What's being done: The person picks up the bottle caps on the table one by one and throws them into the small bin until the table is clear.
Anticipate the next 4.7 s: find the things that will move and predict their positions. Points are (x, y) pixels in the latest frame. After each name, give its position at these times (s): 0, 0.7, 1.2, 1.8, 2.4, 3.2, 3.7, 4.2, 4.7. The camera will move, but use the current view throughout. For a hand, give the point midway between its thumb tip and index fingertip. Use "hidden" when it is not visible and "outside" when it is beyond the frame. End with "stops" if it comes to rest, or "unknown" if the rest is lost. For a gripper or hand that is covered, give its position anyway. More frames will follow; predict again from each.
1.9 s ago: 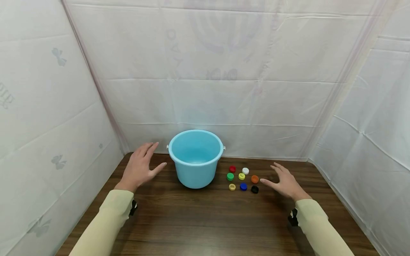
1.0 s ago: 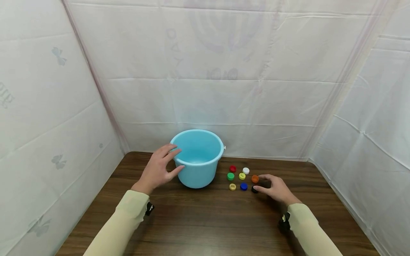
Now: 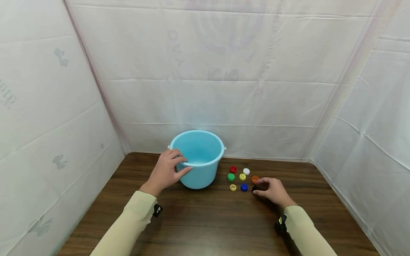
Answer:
black bottle cap: (255, 189) (255, 190) (255, 190) (256, 188) (255, 184) (250, 175) (247, 169) (243, 163) (238, 157)
right hand: (250, 188) (250, 191) (250, 191) (250, 189) (250, 185) (244, 177) (241, 171) (237, 165) (232, 159)

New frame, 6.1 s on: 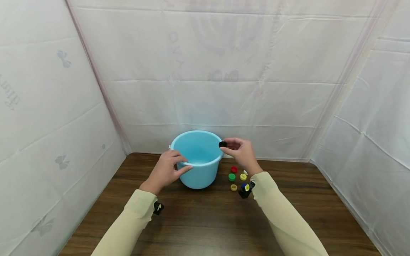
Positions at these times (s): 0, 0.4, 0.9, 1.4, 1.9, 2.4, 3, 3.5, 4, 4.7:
black bottle cap: (223, 144) (217, 142) (215, 141) (214, 143) hidden hidden hidden hidden hidden hidden
right hand: (216, 146) (211, 143) (208, 142) (208, 144) (208, 143) (211, 143) (222, 144) (230, 148) (237, 155) (244, 165)

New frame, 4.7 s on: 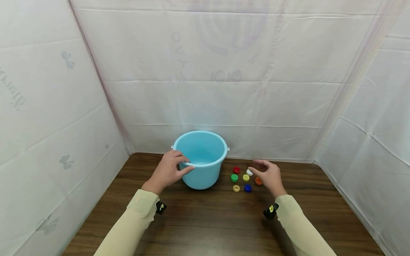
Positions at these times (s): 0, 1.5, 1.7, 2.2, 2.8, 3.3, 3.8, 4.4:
right hand: (246, 165) (254, 178) stops

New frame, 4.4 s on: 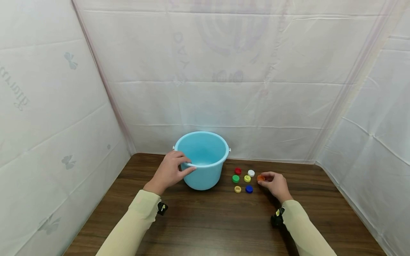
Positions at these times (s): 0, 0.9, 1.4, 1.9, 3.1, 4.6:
orange bottle cap: (261, 178) (256, 172) (253, 168) (248, 163) (236, 151) (219, 144)
right hand: (255, 179) (250, 173) (247, 169) (241, 163) (229, 152) (212, 144)

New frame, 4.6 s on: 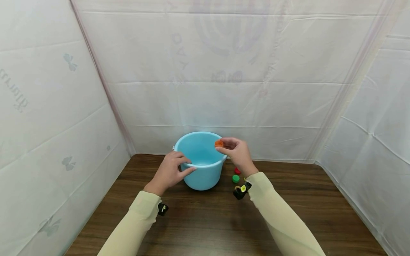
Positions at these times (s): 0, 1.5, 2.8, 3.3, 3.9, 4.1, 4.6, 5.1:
right hand: (212, 145) (219, 145) (235, 156) (239, 163) (242, 172) (243, 175) (244, 182) (244, 188)

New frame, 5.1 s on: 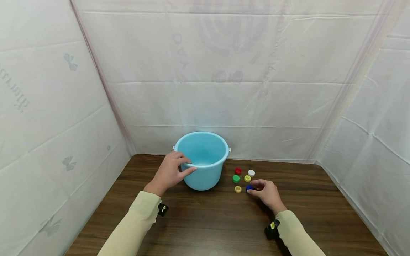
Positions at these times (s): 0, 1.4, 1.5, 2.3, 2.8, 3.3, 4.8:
blue bottle cap: (249, 188) (249, 188) (249, 188) (250, 184) (249, 179) (247, 173) (233, 152)
right hand: (244, 188) (244, 190) (244, 190) (245, 184) (243, 180) (241, 174) (226, 153)

